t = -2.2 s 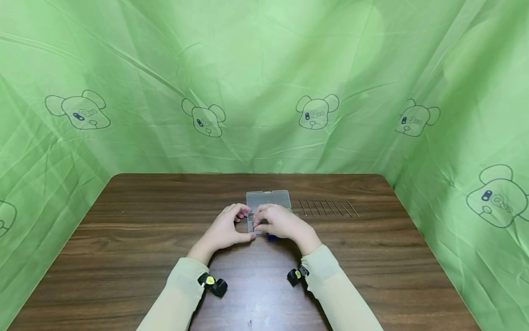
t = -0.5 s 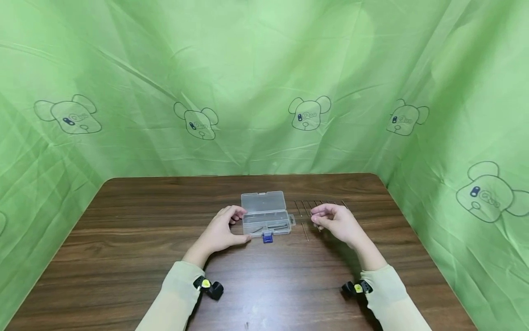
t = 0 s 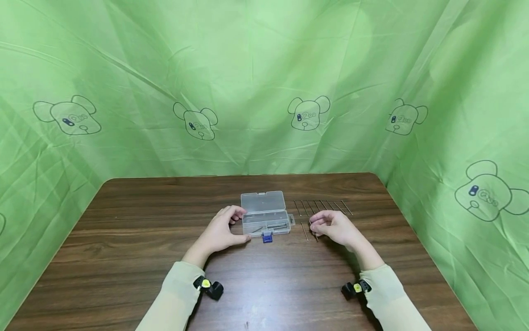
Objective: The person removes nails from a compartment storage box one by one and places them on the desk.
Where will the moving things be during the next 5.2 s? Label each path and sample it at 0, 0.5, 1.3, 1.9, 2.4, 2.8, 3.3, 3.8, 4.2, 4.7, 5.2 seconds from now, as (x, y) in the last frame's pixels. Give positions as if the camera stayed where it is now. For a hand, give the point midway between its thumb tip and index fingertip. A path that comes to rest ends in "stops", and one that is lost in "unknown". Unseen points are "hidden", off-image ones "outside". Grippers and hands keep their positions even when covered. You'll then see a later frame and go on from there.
right hand: (310, 226) (311, 227) (310, 228) (314, 225) (308, 217) (287, 212) (262, 213) (253, 223) (250, 229) stops

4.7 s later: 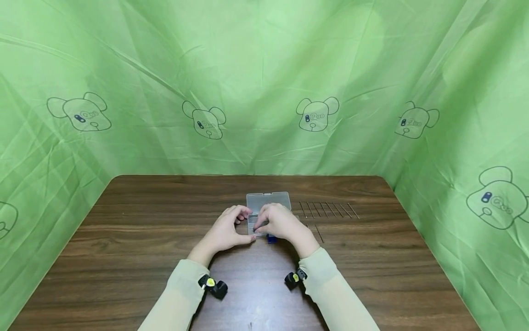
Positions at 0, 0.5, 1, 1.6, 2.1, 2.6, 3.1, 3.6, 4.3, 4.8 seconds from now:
thin metal nail: hidden hidden hidden (265, 220) (293, 214) (325, 223) (330, 232) stops
right hand: (254, 232) (254, 233) (254, 232) (257, 223) (288, 214) (322, 217) (327, 227) (325, 229) (324, 229) (326, 223)

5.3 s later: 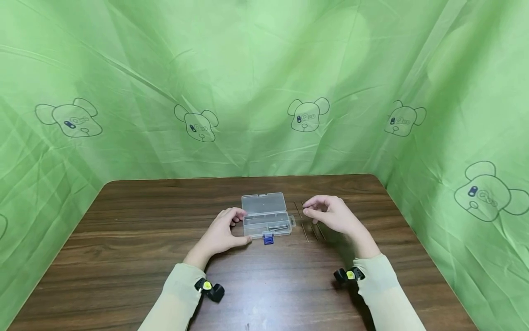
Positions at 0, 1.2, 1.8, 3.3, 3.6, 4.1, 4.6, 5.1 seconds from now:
right hand: (304, 212) (273, 219) (272, 231) stops

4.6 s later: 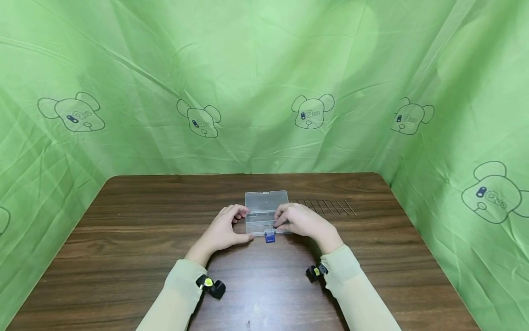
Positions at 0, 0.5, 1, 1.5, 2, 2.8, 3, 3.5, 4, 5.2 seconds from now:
thin metal nail: hidden hidden (283, 222) (286, 213) (294, 210) (327, 214) (331, 217) (333, 224) (333, 229) (332, 232)
right hand: (274, 230) (276, 231) (276, 227) (283, 214) (291, 210) (327, 213) (331, 217) (332, 220) stops

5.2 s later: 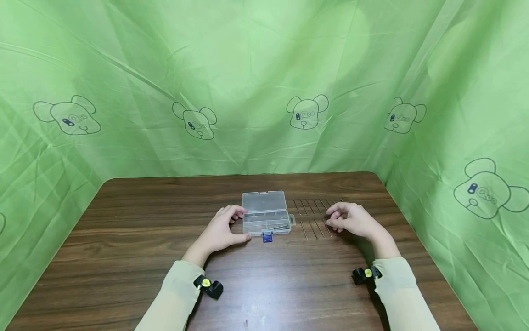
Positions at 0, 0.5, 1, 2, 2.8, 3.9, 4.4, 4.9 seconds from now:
right hand: (327, 221) (318, 212) (288, 210) (272, 226) (271, 229) (272, 230) (273, 228) (273, 224)

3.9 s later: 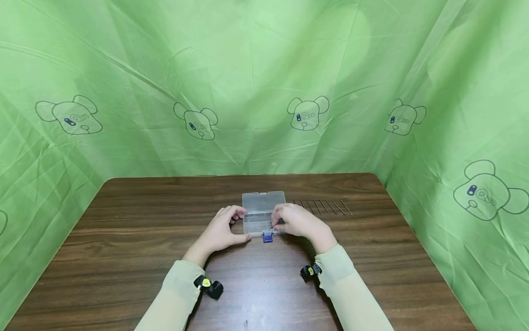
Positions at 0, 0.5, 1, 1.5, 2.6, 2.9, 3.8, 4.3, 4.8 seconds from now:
thin metal nail: hidden hidden (277, 221) (278, 217) (317, 204) (329, 210) (335, 225) (336, 230) (336, 230)
right hand: (272, 230) (273, 229) (273, 224) (273, 220) (316, 206) (327, 211) (332, 222) stops

